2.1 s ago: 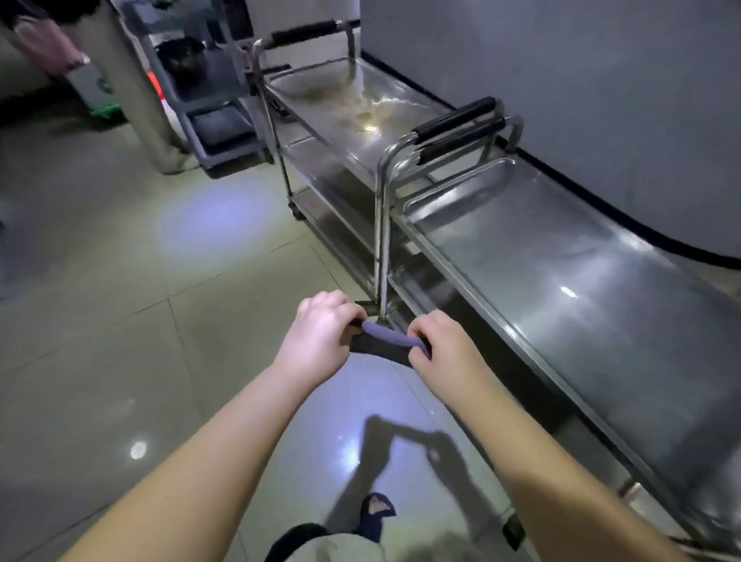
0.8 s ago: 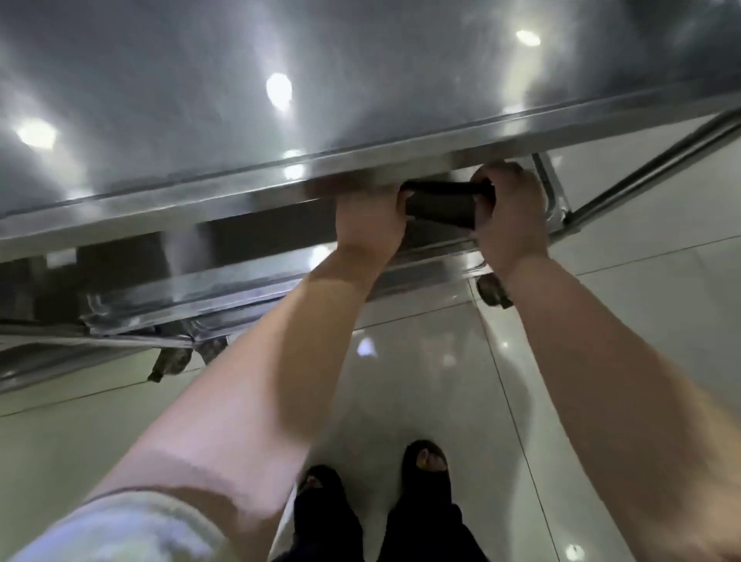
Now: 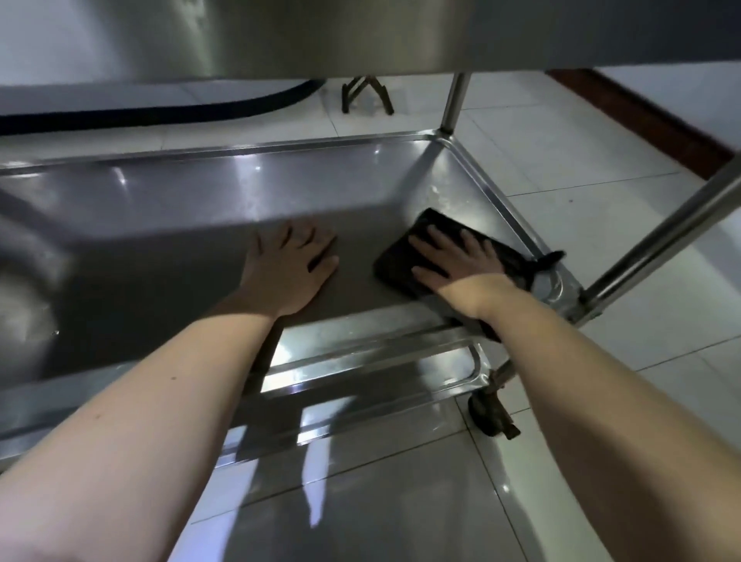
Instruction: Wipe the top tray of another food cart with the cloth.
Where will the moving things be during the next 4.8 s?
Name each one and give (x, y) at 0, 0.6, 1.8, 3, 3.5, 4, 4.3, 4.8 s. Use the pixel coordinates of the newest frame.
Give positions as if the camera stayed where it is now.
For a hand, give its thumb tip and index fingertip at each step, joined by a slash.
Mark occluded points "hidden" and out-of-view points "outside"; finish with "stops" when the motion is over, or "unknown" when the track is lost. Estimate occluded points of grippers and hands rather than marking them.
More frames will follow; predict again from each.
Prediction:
dark gray cleaning cloth: (454, 264) (492, 263) (503, 268) (429, 292) (436, 287) (352, 293) (425, 294) (289, 332)
left hand: (331, 255)/(330, 227) (326, 250)/(332, 225) (329, 249)/(326, 219) (213, 280)/(224, 250) (211, 271)/(228, 243) (212, 272)/(227, 243) (214, 273)/(228, 244) (251, 277)/(260, 248)
right hand: (414, 270)/(411, 236) (439, 253)/(450, 226) (443, 255)/(461, 230) (370, 279)/(391, 249) (380, 278)/(400, 248) (298, 299)/(316, 259) (363, 276)/(393, 248) (325, 272)/(327, 243)

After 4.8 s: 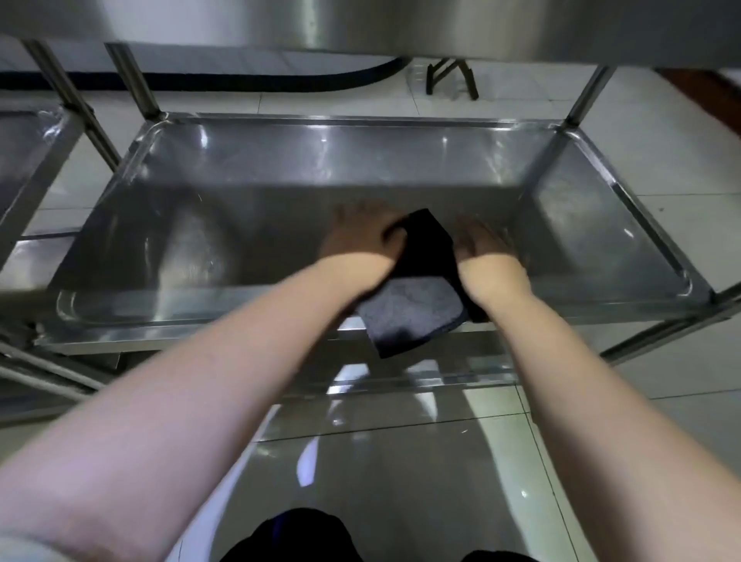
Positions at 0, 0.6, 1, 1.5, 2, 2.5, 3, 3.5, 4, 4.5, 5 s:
dark gray cleaning cloth: (415, 284) (292, 267) (341, 262) (313, 272) (155, 286) (244, 281) (298, 292) (147, 305) (373, 294) (371, 293) (434, 373)
left hand: (397, 231)/(401, 208) (329, 263)/(324, 226) (402, 263)/(393, 229) (375, 276)/(365, 237) (224, 280)/(212, 243) (306, 289)/(295, 244) (362, 288)/(339, 248) (224, 291)/(200, 255) (384, 266)/(377, 236) (298, 276)/(322, 264) (402, 405)/(400, 416)
right hand: (455, 236)/(455, 212) (422, 260)/(434, 229) (412, 261)/(412, 232) (394, 268)/(407, 233) (395, 268)/(408, 235) (396, 268)/(409, 235) (396, 268)/(409, 235) (397, 266)/(411, 232) (432, 258)/(430, 244) (337, 344)/(338, 312) (494, 434)/(463, 407)

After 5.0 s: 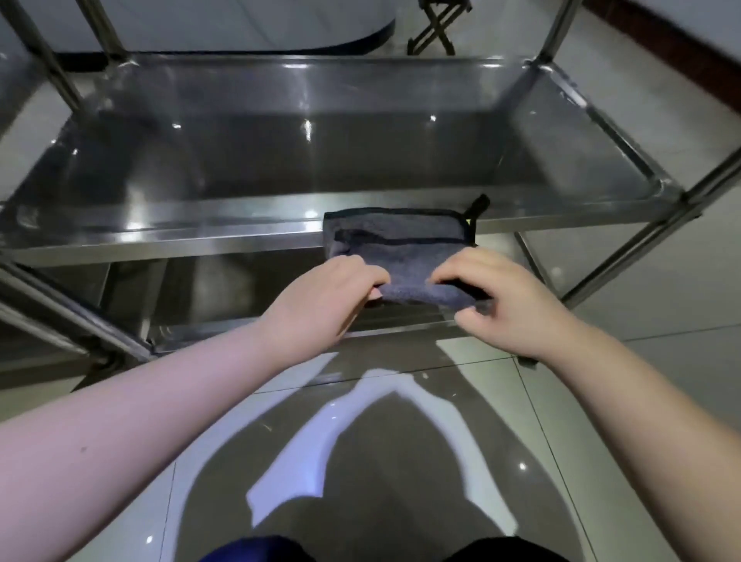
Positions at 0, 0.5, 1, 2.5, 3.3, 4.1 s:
dark gray cleaning cloth: (403, 255) (440, 361) (484, 284) (446, 245) (449, 284) (522, 285)
left hand: (373, 291)/(371, 301) (418, 341)/(424, 342) (426, 283)/(432, 265) (405, 269)/(399, 247) stops
right hand: (466, 310)/(434, 286) (471, 366)/(457, 354) (485, 316)/(479, 308) (422, 236)/(424, 220) (417, 276)/(422, 256) (492, 275)/(498, 257)

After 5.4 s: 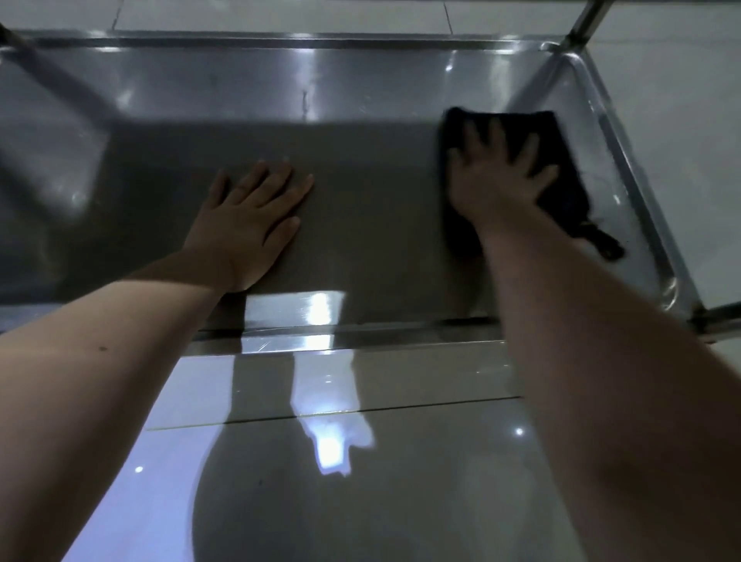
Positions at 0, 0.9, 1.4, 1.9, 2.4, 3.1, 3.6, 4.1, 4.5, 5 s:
dark gray cleaning cloth: (512, 183) (390, 268) (572, 274) (368, 289) (204, 264) (224, 217) (141, 219) (137, 222) (146, 319) (175, 281)
left hand: (292, 213)/(306, 172) (284, 223)/(294, 180) (270, 235)/(280, 191) (322, 244)/(317, 186) (232, 273)/(224, 217) (272, 236)/(263, 181) (184, 245)/(172, 182) (216, 232)/(194, 180) (226, 349)/(214, 281) (248, 313)/(239, 249)
right hand: (452, 152)/(468, 122) (326, 256)/(342, 210) (511, 246)/(535, 213) (415, 239)/(432, 201) (404, 272)/(428, 233) (312, 271)/(320, 224) (312, 270)/(320, 223) (284, 284)/(302, 234) stops

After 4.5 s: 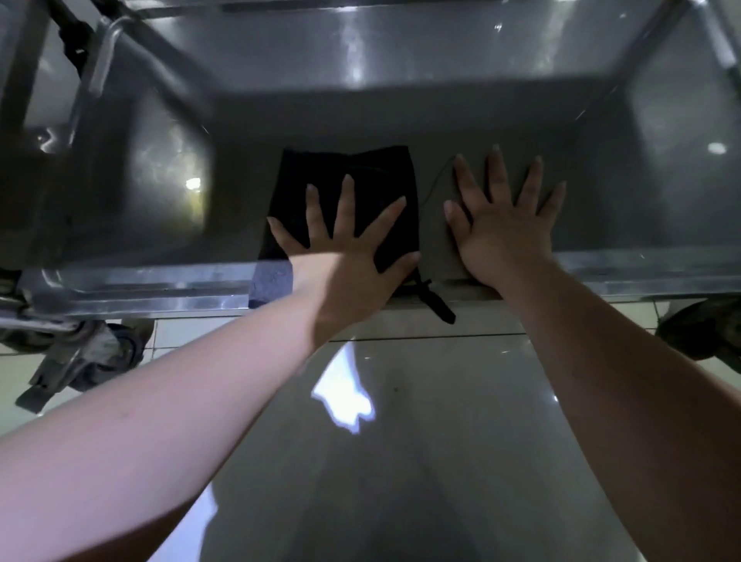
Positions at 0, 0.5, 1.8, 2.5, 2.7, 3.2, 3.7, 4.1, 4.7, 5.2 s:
dark gray cleaning cloth: (340, 226) (356, 195) (219, 147) (229, 164) (144, 168) (179, 169) (304, 206) (94, 233) (186, 231) (287, 219)
left hand: (413, 252)/(394, 195) (427, 222)/(410, 168) (286, 166)/(265, 120) (294, 185)/(275, 137) (213, 185)/(191, 143) (251, 185)/(226, 142) (371, 238)/(356, 185) (176, 255)/(150, 204) (261, 250)/(240, 199) (358, 261)/(332, 197)
right hand: (450, 198)/(464, 154) (451, 198)/(459, 156) (401, 207)/(407, 164) (383, 210)/(394, 166) (379, 213)/(383, 170) (380, 214)/(383, 173) (382, 217)/(384, 175) (379, 218)/(382, 176) (472, 237)/(468, 195) (486, 230)/(475, 190)

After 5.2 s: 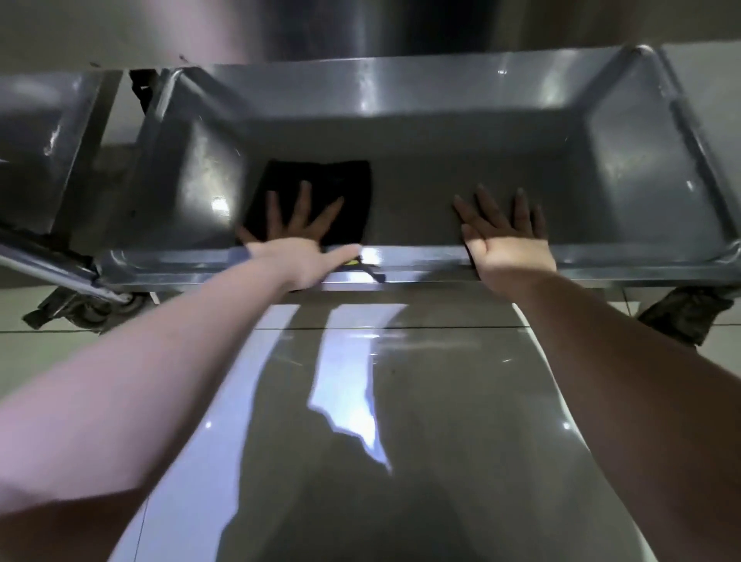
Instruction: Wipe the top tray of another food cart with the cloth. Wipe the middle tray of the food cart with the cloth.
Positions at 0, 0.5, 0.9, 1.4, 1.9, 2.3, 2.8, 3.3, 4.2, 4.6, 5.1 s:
dark gray cleaning cloth: (307, 214) (254, 221) (447, 223) (536, 227) (462, 237) (464, 224) (390, 256) hidden hidden hidden hidden
left hand: (362, 249)/(343, 200) (316, 245)/(300, 203) (509, 252)/(490, 221) (382, 238)/(383, 203) (379, 239)/(381, 203) (379, 241)/(405, 205) (311, 232)/(320, 226) unknown
right hand: (467, 228)/(458, 197) (461, 233)/(460, 197) (504, 184)/(502, 168) (492, 236)/(502, 192) (419, 249)/(423, 203) (415, 273)/(426, 227) (421, 234)/(416, 224) unknown

